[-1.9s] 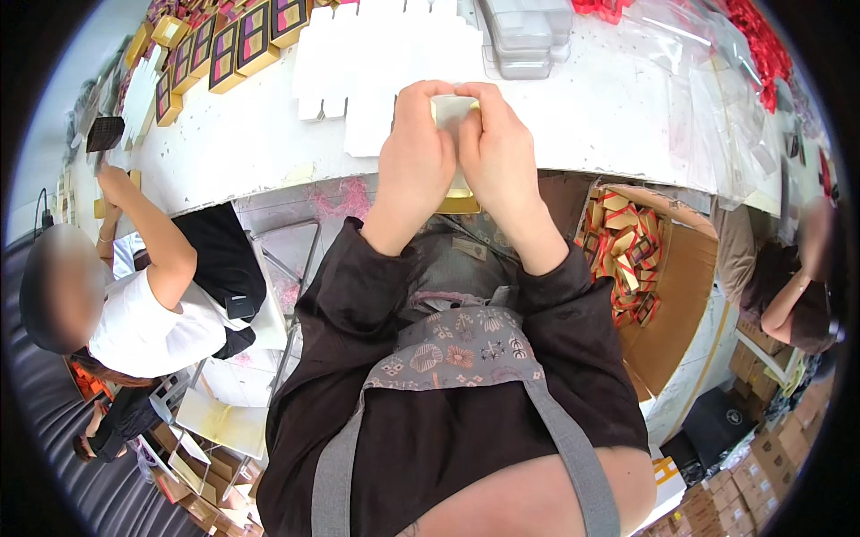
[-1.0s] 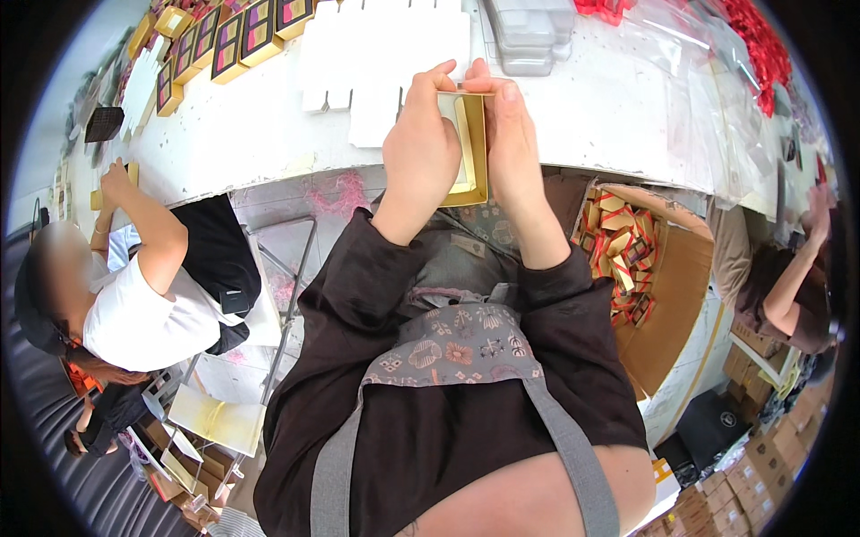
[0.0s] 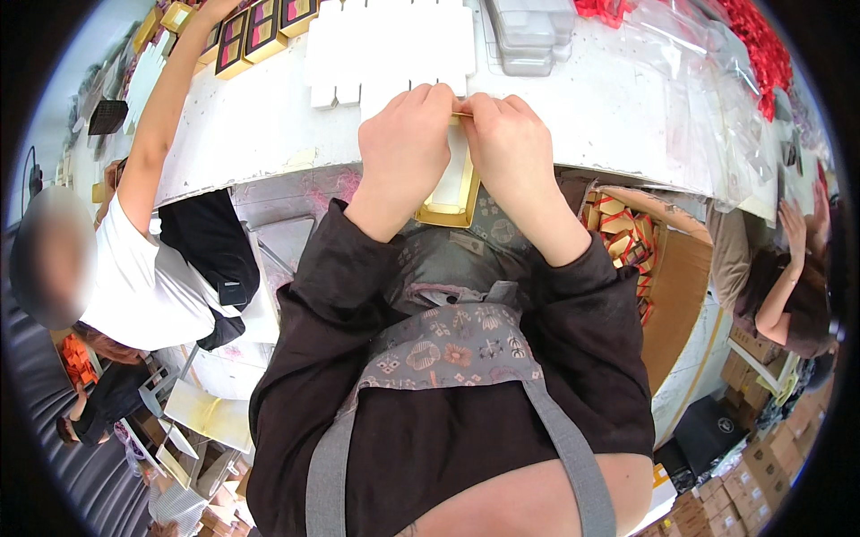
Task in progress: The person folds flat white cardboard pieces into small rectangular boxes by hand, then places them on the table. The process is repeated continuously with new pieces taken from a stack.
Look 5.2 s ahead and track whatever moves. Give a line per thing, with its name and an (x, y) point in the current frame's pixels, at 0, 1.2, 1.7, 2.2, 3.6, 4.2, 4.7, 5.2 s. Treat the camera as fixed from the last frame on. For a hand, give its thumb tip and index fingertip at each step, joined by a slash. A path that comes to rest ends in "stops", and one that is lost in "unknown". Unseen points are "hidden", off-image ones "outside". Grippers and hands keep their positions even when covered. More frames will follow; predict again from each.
gold and white cardboard box: (450, 172) (405, 224) (162, 36) stops
gold and white cardboard box: (391, 51) (391, 51) (406, 49) (403, 44) (453, 118) (460, 129) (456, 167) (448, 181)
left hand: (443, 111)/(445, 108) (370, 140)/(410, 129) (329, 69)/(300, 56) (304, 51)/(287, 43) (439, 127)/(410, 65) (445, 144)/(421, 75) (436, 153)/(449, 110) (435, 146)/(446, 102)
right hand: (478, 123)/(477, 116) (428, 168)/(413, 131) (470, 60)/(492, 50) (484, 39)/(492, 20) (474, 122)/(487, 77) (488, 134)/(478, 74) (477, 114)/(473, 109) (464, 126)/(463, 112)

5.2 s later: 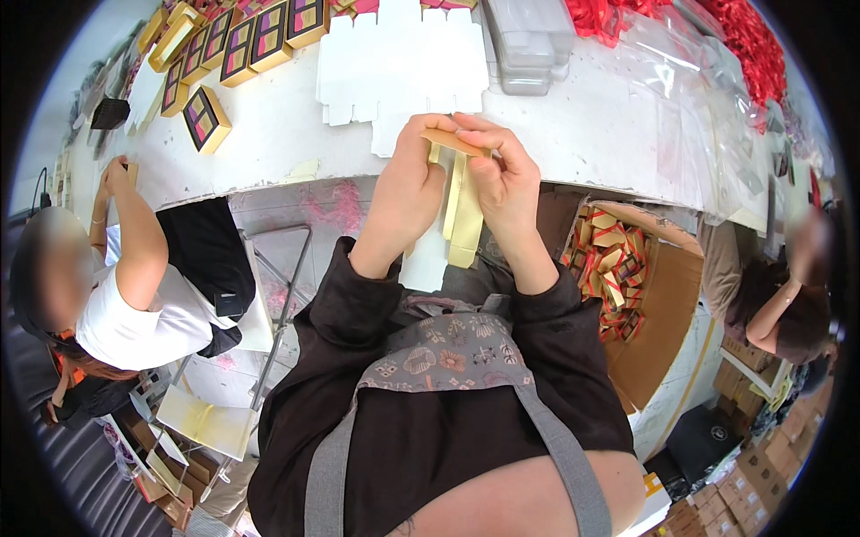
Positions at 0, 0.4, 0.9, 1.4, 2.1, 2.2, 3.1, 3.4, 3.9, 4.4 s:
gold and white cardboard box: (447, 199) (453, 189) (450, 182) (444, 196) (443, 188) (445, 186) (416, 111) (482, 121) (442, 170) (444, 169)
left hand: (435, 164)/(447, 121) (431, 163)/(440, 121) (428, 162)/(443, 118) (418, 144)/(438, 118) (430, 147)/(448, 121) (434, 141)/(446, 117) (356, 101)/(361, 67) (425, 168)/(410, 141) (422, 153)/(426, 108) (425, 150)/(426, 108)
right hand: (464, 145)/(463, 132) (465, 146)/(470, 105) (463, 140)/(466, 94) (457, 154)/(452, 95) (460, 142)/(456, 104) (464, 134)/(460, 108) (465, 129)/(506, 56) (489, 133)/(563, 87) (453, 125)/(450, 109) (449, 117)/(450, 118)

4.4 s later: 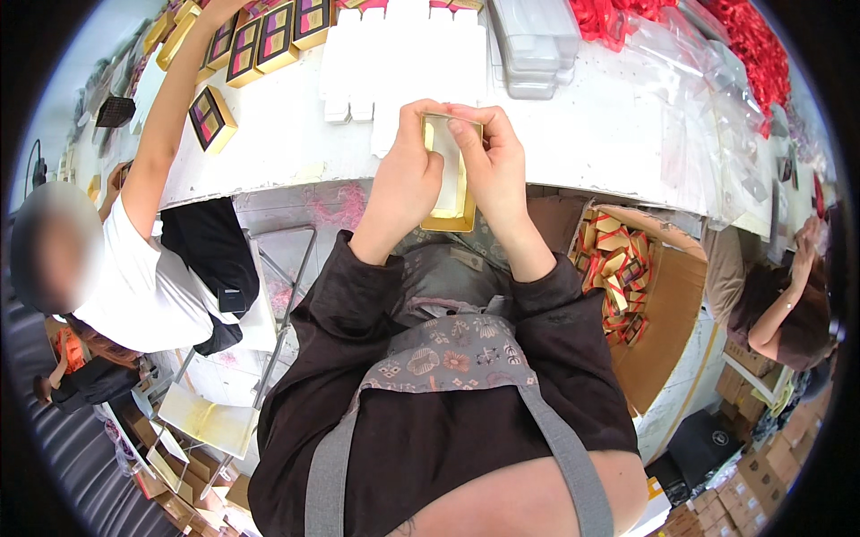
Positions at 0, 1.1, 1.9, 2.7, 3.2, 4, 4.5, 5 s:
gold and white cardboard box: (450, 172) (451, 183) (438, 190) (423, 205) (171, 39) hidden hidden hidden
gold and white cardboard box: (403, 63) (403, 63) (403, 63) (403, 63) (403, 63) (429, 116) (449, 173) (453, 158)
left hand: (431, 153)/(432, 111) (430, 140)/(442, 124) (420, 135)/(444, 102) (409, 147)/(407, 142) (320, 77)/(293, 58) (372, 151)/(359, 105) (440, 161)/(434, 134) (434, 170)/(411, 119)
right hand: (455, 121)/(457, 121) (465, 140)/(471, 132) (423, 171)/(472, 80) (432, 224)/(419, 132) (456, 78)/(491, 55) (498, 173)/(494, 130) (478, 156)/(491, 116) (474, 166)/(488, 132)

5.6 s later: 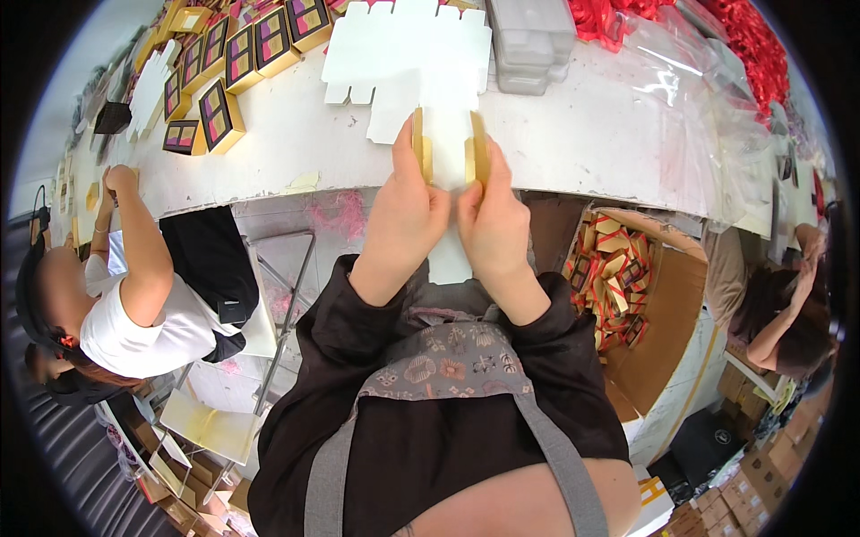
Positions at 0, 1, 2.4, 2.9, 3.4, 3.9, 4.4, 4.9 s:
gold and white cardboard box: (450, 172) (452, 197) (445, 209) (425, 152) (449, 168) (450, 211) (455, 216) (445, 221)
left hand: (430, 189)/(406, 121) (432, 182)/(439, 144) (426, 154)/(431, 138) (363, 127)/(354, 110) (423, 176)/(410, 110) (429, 188)/(438, 144) (444, 189)/(438, 149) (430, 196)/(435, 155)
right hand: (473, 184)/(490, 137) (467, 149)/(468, 146) (462, 159)/(464, 151) (459, 170)/(562, 111) (491, 140)/(562, 86) (465, 164)/(458, 156) (478, 159)/(472, 141) (456, 172)/(443, 163)

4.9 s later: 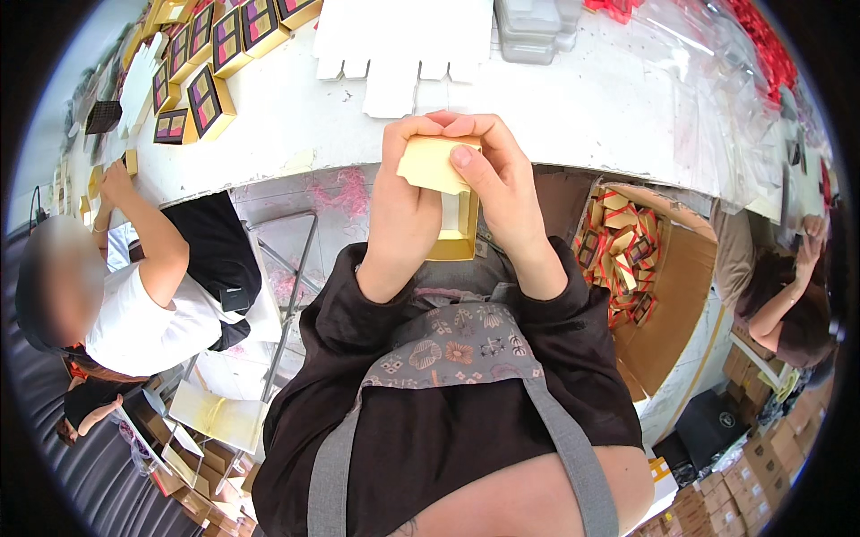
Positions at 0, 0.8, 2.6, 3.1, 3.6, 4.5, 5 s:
gold and white cardboard box: (450, 196) (447, 177) hidden hidden hidden hidden hidden
gold and white cardboard box: (402, 32) (402, 32) (425, 121) (446, 141) (450, 147) (449, 195) (443, 213)
left hand: (433, 169)/(438, 126) (423, 133)/(424, 124) (379, 120)/(342, 89) (428, 158)/(407, 130) (433, 163)/(404, 97) (423, 168)/(434, 121) (417, 169)/(430, 131)
right hand: (461, 143)/(447, 134) (463, 142)/(461, 127) (468, 156)/(485, 91) (471, 143)/(493, 110) (471, 161)/(489, 99) (470, 135)/(467, 128) (467, 146)/(468, 136)

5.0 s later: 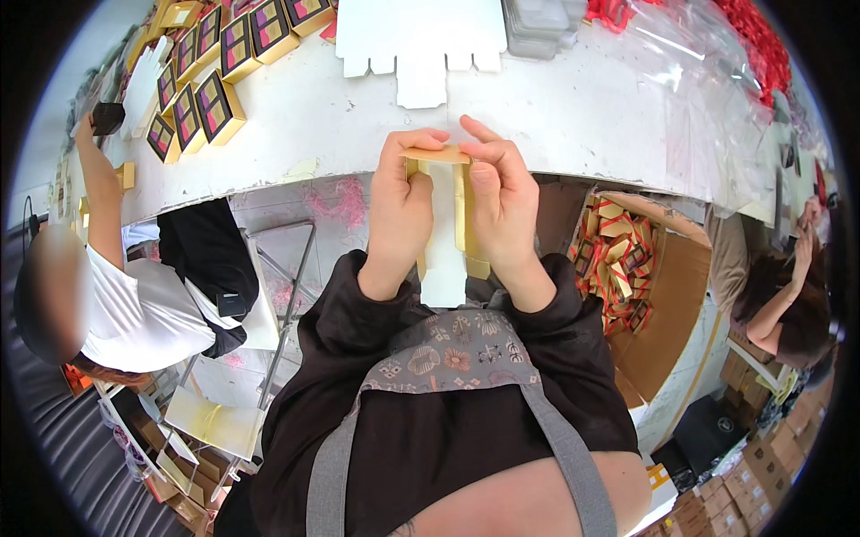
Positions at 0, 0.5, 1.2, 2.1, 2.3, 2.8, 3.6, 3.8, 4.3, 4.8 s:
gold and white cardboard box: (445, 220) (451, 230) (451, 231) (441, 237) (444, 209) (463, 132) (454, 190) (446, 187) (440, 205) (433, 207)
left hand: (419, 178)/(431, 142) (445, 198)/(463, 147) (427, 196)/(454, 144) (399, 185)/(408, 165) (388, 147)/(411, 103) (421, 168)/(413, 142) (431, 173)/(430, 124) (425, 169)/(419, 115) (428, 182)/(430, 143) (413, 159)/(423, 145)
right hand: (467, 157)/(468, 148) (459, 187)/(455, 165) (470, 191)/(471, 120) (448, 179)/(443, 163) (430, 153)/(427, 134) (477, 137)/(536, 71) (462, 130)/(462, 124) (458, 126)/(471, 116) (442, 162)/(436, 149) (459, 171)/(457, 154)

